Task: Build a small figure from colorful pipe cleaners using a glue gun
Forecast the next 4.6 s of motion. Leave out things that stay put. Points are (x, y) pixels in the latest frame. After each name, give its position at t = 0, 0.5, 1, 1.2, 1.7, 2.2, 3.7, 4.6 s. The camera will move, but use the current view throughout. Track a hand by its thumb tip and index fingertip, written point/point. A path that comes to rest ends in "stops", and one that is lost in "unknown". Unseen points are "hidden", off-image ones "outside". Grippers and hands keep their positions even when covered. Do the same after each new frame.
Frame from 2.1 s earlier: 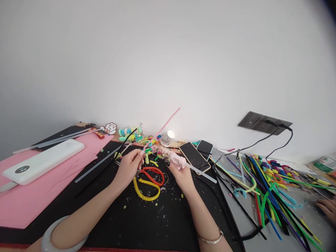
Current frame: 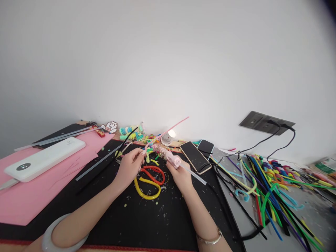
small multicolored pipe cleaner figure: (145, 150) (144, 149) (145, 151) (146, 151) (147, 150) (147, 150) (150, 151) (161, 166)
long pink pipe cleaner: (167, 131) (167, 130) (169, 131) (173, 137) (173, 139) (172, 136) (182, 137) (188, 150)
left hand: (147, 151)/(143, 161) (146, 150)/(143, 159) (147, 152)/(143, 162) (147, 153)/(143, 163) (147, 154)/(143, 164) (147, 153)/(143, 163) (151, 155)/(148, 165) (159, 164)/(156, 173)
right hand: (168, 162)/(167, 161) (170, 162)/(168, 156) (166, 167)/(164, 167) (166, 167)/(165, 167) (166, 166)/(166, 167) (166, 165)/(166, 166) (175, 167)/(174, 154) (162, 167)/(168, 174)

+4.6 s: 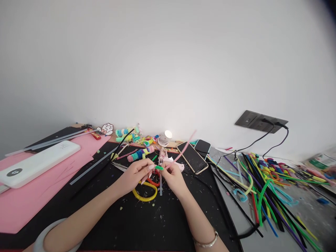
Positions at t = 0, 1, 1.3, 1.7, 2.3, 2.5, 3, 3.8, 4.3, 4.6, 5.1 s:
small multicolored pipe cleaner figure: (156, 167) (152, 161) (152, 162) (155, 166) (158, 173) (158, 173) (155, 164) (152, 162) (157, 171) (156, 167) (151, 161)
long pink pipe cleaner: (183, 150) (185, 180) (187, 184) (193, 188) (193, 181) (192, 176) (188, 166) (184, 188) (190, 170) (185, 159) (179, 186)
left hand: (155, 165)/(152, 175) (150, 158)/(150, 167) (150, 160)/(150, 167) (153, 165)/(153, 172) (156, 170)/(156, 178) (156, 169)/(155, 177) (152, 160)/(150, 169) (149, 161)/(148, 168) (154, 169)/(154, 177) (154, 165)/(152, 172) (149, 158)/(148, 165)
right hand: (158, 168)/(164, 175) (154, 171)/(150, 176) (156, 169)/(152, 176) (163, 164)/(160, 172) (164, 163)/(165, 174) (163, 164)/(163, 173) (161, 166)/(162, 172) (159, 169)/(155, 175) (166, 162)/(163, 168) (163, 164)/(164, 169) (157, 171)/(156, 178)

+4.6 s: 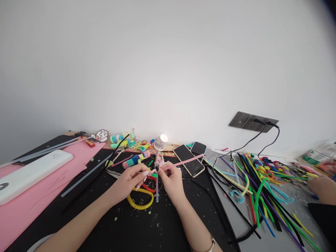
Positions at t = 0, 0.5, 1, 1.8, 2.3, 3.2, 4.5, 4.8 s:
small multicolored pipe cleaner figure: (151, 173) (146, 166) (149, 170) (153, 176) (146, 166) (153, 177) (149, 172) (151, 176)
long pink pipe cleaner: (181, 163) (174, 191) (178, 190) (178, 168) (173, 174) (180, 171) (174, 175) (176, 171)
left hand: (148, 171)/(148, 179) (144, 164)/(143, 172) (145, 168)/(144, 175) (149, 173)/(147, 182) (144, 164)/(142, 171) (151, 174)/(148, 183) unknown
right hand: (159, 169)/(159, 174) (152, 177)/(151, 185) (156, 174)/(153, 181) (159, 168)/(158, 174) (154, 174)/(152, 181) (160, 166)/(158, 174) (157, 171)/(156, 181) (160, 166)/(158, 175)

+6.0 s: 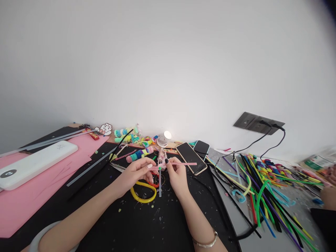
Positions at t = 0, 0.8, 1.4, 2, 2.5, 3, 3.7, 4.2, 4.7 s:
small multicolored pipe cleaner figure: (156, 168) (157, 169) (152, 163) (157, 177) (157, 177) (155, 166) (155, 172) (157, 179) (156, 171)
long pink pipe cleaner: (178, 164) (177, 163) (174, 165) (176, 163) (175, 161) (175, 164) (173, 164) (171, 159) (174, 160)
left hand: (154, 164)/(155, 168) (156, 171)/(155, 175) (152, 165)/(150, 170) (155, 176)/(156, 182) (157, 175)/(155, 181) (154, 167)/(153, 172) (152, 172)/(153, 178) (154, 177)/(157, 183) (155, 171)/(155, 175)
right hand: (166, 160)/(166, 167) (165, 161)/(165, 168) (161, 167)/(163, 174) (162, 166)/(162, 174) (164, 164)/(164, 173) (161, 166)/(163, 174) (159, 168)/(161, 177) (160, 166)/(164, 176) (162, 163)/(163, 170)

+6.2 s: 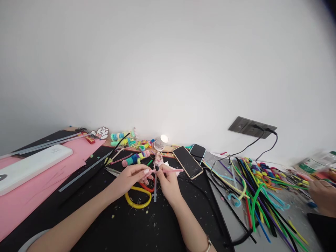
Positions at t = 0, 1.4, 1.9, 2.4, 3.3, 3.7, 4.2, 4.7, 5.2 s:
scissors with red and yellow handles: (138, 188) (131, 186) (134, 174) (169, 162) (161, 169) (158, 170) (157, 171) (157, 172) (161, 171)
small multicolored pipe cleaner figure: (151, 172) (129, 152) (111, 143) (126, 150) (139, 158) stops
long pink pipe cleaner: (169, 170) (133, 134) (108, 124) (122, 128) (134, 138) (136, 139) (137, 140) (140, 141) (148, 149)
left hand: (150, 169)/(153, 173) (132, 152)/(131, 152) (112, 143)/(111, 144) (129, 148)/(127, 149) (140, 157)/(139, 158) (142, 160)/(142, 161) (143, 161)/(142, 166) stops
right hand: (158, 167)/(160, 178) (141, 192)/(140, 181) (153, 190)/(144, 177) (169, 168)/(172, 166) (162, 174)/(168, 174) (160, 179)/(164, 177) (160, 180)/(167, 181) (162, 182)/(167, 183) (164, 178)/(170, 181)

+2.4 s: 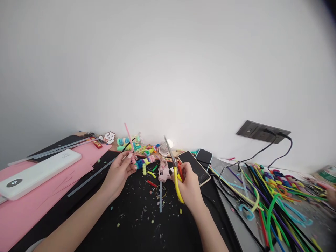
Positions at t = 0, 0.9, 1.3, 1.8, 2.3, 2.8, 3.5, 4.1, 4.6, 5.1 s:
scissors with red and yellow handles: (176, 169) (167, 176) (164, 177) (163, 178) (163, 179) (167, 178) (153, 178) (136, 197) stops
small multicolored pipe cleaner figure: (132, 155) (145, 164) (146, 165) (146, 166) (145, 164) (145, 163) (129, 152) (148, 170) (151, 174) (152, 173)
long pink pipe cleaner: (129, 137) (141, 146) (144, 147) (144, 148) (147, 149) (155, 157) (165, 168) stops
left hand: (135, 154)/(133, 154) (146, 164)/(145, 164) (148, 166)/(147, 167) (148, 167)/(147, 172) (149, 167)/(147, 173) (148, 168)/(149, 171) (132, 155)/(131, 149) (146, 171)/(147, 165) (149, 172)/(151, 171) (149, 169)/(145, 181)
right hand: (175, 175)/(178, 173) (168, 181)/(174, 181) (166, 186)/(170, 184) (166, 187)/(173, 189) (167, 189)/(173, 190) (170, 185)/(176, 188) (158, 193)/(158, 188) (147, 182)/(149, 183) (162, 174)/(162, 183) (167, 169)/(163, 173)

